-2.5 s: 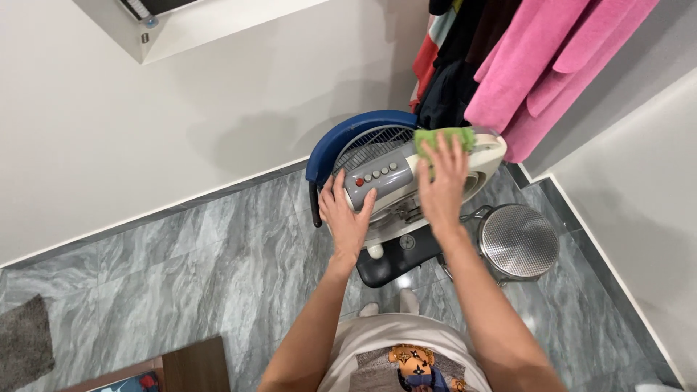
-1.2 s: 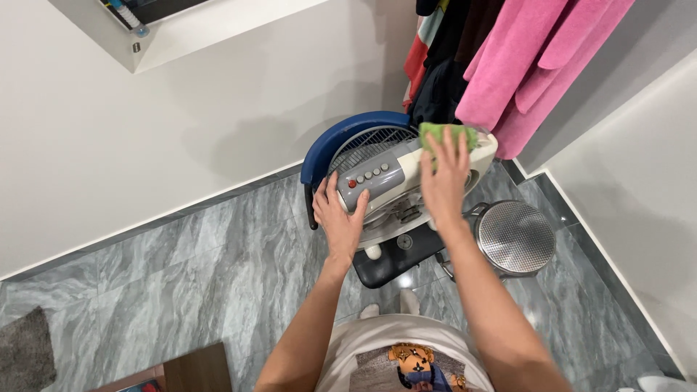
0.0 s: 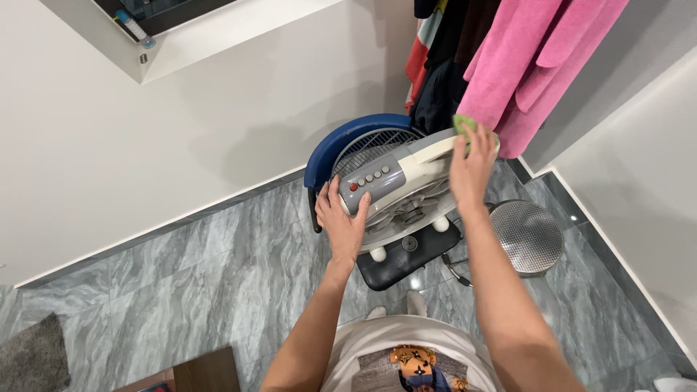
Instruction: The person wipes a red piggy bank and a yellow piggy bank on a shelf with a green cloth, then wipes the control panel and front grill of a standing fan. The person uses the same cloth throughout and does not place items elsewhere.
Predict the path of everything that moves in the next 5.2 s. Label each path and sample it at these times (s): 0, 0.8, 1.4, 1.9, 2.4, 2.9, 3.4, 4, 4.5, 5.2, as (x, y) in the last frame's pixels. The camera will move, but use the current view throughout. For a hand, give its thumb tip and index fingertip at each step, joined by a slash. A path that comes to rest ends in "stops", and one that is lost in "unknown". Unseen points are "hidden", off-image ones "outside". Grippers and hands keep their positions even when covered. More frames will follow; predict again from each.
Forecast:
green cloth: (468, 128) (453, 129) (474, 129) (428, 149) (486, 129) (436, 145) (439, 142) (467, 130) (405, 160) (301, 182)
left hand: (368, 196)/(336, 176) (369, 195)/(337, 176) (369, 195)/(336, 177) (370, 195)/(336, 176) (369, 196)/(336, 177) (369, 195)/(336, 177) (370, 197)/(337, 177) (370, 196)/(336, 177) (362, 192)/(325, 175) (295, 179)/(281, 175)
right hand: (460, 135)/(460, 124) (455, 132)/(457, 122) (466, 130)/(467, 122) (410, 168)/(409, 147) (488, 129)/(491, 126) (411, 161)/(414, 143) (424, 157)/(422, 138) (463, 137)/(465, 125) (415, 158)/(417, 155) (413, 141)/(411, 132)

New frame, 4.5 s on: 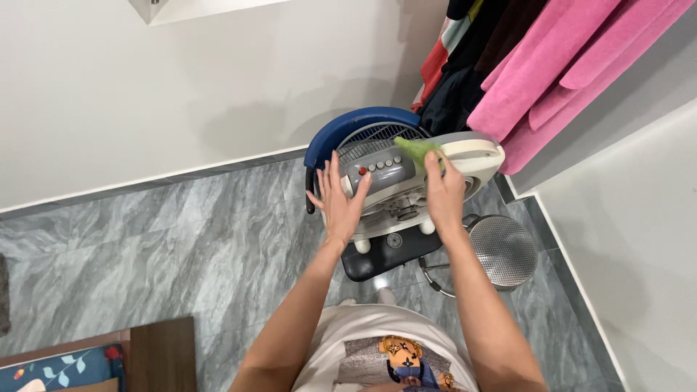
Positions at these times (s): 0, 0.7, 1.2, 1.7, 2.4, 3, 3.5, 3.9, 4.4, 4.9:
green cloth: (419, 152) (311, 155) (364, 163) (357, 178) (346, 180) (371, 189) (386, 175) (383, 191) (364, 131) (377, 158)
left hand: (372, 176)/(335, 154) (307, 150)/(291, 145) (370, 179)/(363, 162) (350, 172)/(348, 174) (345, 158)/(341, 158) (346, 171)/(345, 171) (366, 168)/(372, 173) (355, 166)/(367, 167) (367, 152)/(372, 130) (372, 170)/(377, 155)
right hand: (432, 151)/(430, 150) (430, 135)/(428, 127) (429, 137)/(431, 140) (430, 135)/(431, 138) (366, 199)/(372, 180) (399, 179)/(403, 175) (369, 199)/(366, 190) (398, 183)/(400, 178) (434, 138)/(430, 125) (431, 139)/(423, 129)

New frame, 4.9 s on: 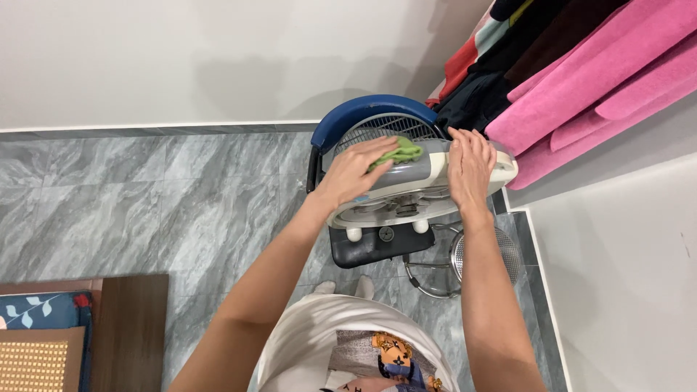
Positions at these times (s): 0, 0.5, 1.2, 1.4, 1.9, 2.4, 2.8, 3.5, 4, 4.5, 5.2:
green cloth: (399, 151) (380, 150) (364, 156) (362, 158) (423, 148) (325, 169) (347, 166) (326, 178) (361, 193) (441, 173) (386, 190)
left hand: (391, 163)/(399, 147) (380, 157)/(390, 146) (358, 164)/(370, 149) (355, 165)/(366, 151) (415, 157)/(422, 148) (328, 179)/(321, 172) (367, 184)/(360, 160) (337, 183)/(323, 166) (358, 208)/(379, 198) (424, 205)/(456, 189) (379, 205)/(404, 194)
right hand: (456, 141)/(448, 129) (455, 140)/(447, 131) (461, 142)/(451, 128) (460, 141)/(451, 128) (461, 140)/(450, 129) (461, 140)/(449, 128) (459, 140)/(448, 128) (460, 139)/(449, 128) (462, 139)/(451, 127) (478, 138)/(472, 114) (471, 141)/(467, 119)

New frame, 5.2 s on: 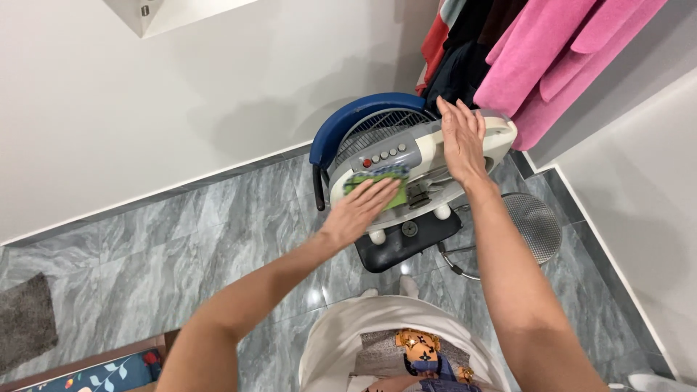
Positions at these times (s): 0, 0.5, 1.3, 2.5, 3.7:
green cloth: (379, 186) (381, 186) (338, 162) (516, 288) (510, 370)
round metal stool: (525, 229) (525, 229) (525, 229) (525, 229) (513, 387)
left hand: (376, 202)/(397, 186) (379, 208)/(398, 189) (333, 165)/(330, 155) (511, 267)/(509, 262) (532, 321)/(522, 306)
right hand: (446, 116)/(438, 96) (445, 118)/(438, 98) (439, 119)/(439, 102) (544, 270)/(534, 291) (525, 374)/(524, 377)

